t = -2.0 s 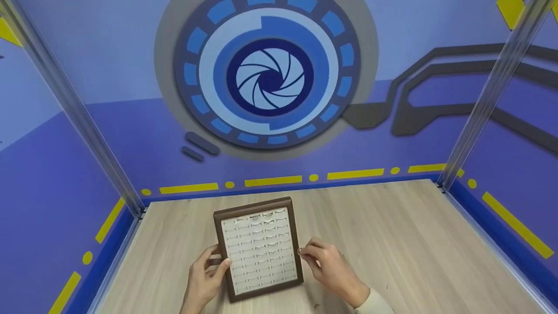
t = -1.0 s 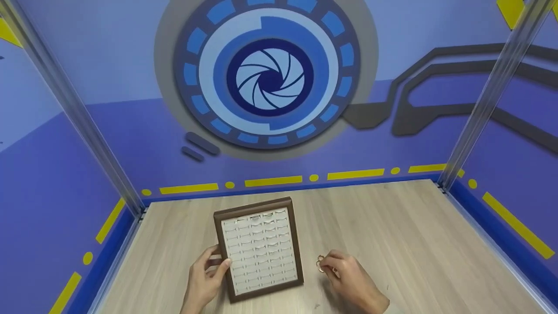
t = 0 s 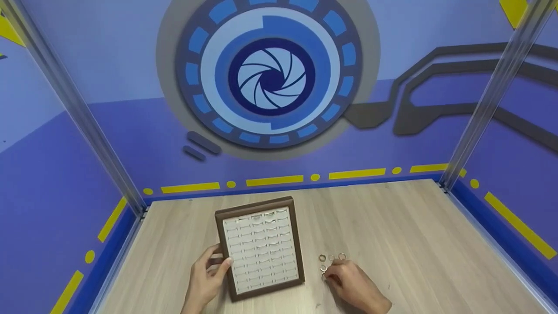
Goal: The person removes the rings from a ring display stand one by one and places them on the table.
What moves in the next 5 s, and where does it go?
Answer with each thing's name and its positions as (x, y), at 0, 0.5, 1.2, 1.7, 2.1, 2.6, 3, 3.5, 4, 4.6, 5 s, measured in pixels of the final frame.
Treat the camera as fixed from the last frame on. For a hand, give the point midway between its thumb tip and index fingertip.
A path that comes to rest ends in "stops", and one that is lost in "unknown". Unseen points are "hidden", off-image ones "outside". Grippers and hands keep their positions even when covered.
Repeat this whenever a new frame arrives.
right hand: (329, 280) (330, 283) (329, 283) (329, 283) (329, 279) (319, 266) (306, 254) (292, 240) (280, 227) (274, 221) (273, 219)

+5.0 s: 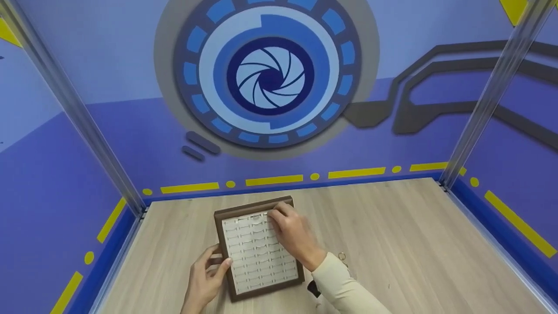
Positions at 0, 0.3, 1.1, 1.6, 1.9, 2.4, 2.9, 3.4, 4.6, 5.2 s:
thin rose gold ring: (268, 213) (268, 213) (269, 214) (272, 216) (275, 220) (283, 229) (298, 234) (312, 244) (333, 271) (335, 278)
right hand: (273, 219) (274, 219) (275, 220) (276, 224) (279, 227) (286, 234) (304, 240) (315, 251) (336, 277) (338, 283)

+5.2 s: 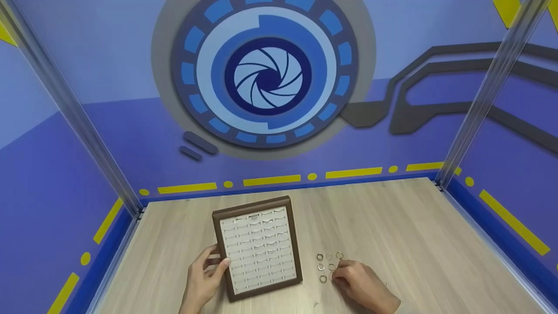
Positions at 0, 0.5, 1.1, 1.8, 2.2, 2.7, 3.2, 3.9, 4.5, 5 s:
right hand: (335, 282) (335, 282) (335, 283) (334, 273) (327, 261) (310, 249) (287, 236) (264, 223) (254, 220) (260, 219)

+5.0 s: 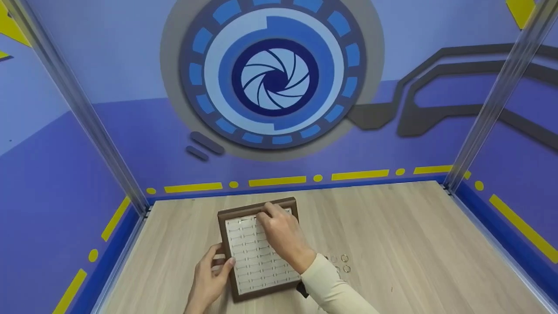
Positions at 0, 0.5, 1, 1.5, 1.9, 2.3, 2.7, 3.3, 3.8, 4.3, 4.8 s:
wide silver ring: (258, 216) (258, 217) (258, 217) (258, 218) (259, 218) (261, 219) (269, 217) (284, 222) (301, 229) (321, 239) (334, 252)
right hand: (266, 220) (264, 220) (264, 220) (264, 222) (264, 224) (269, 223) (275, 221) (288, 227) (305, 234) (325, 246) (337, 260)

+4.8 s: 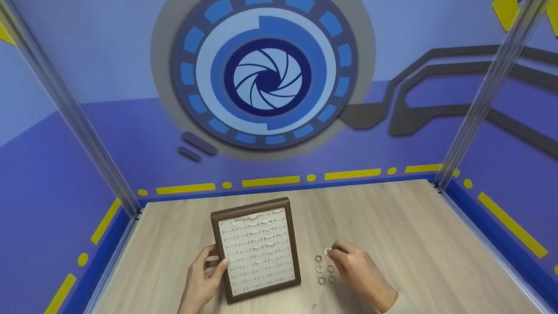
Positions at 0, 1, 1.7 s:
wide silver ring: (328, 251) (340, 271) (343, 278)
right hand: (331, 259) (343, 279) (343, 282)

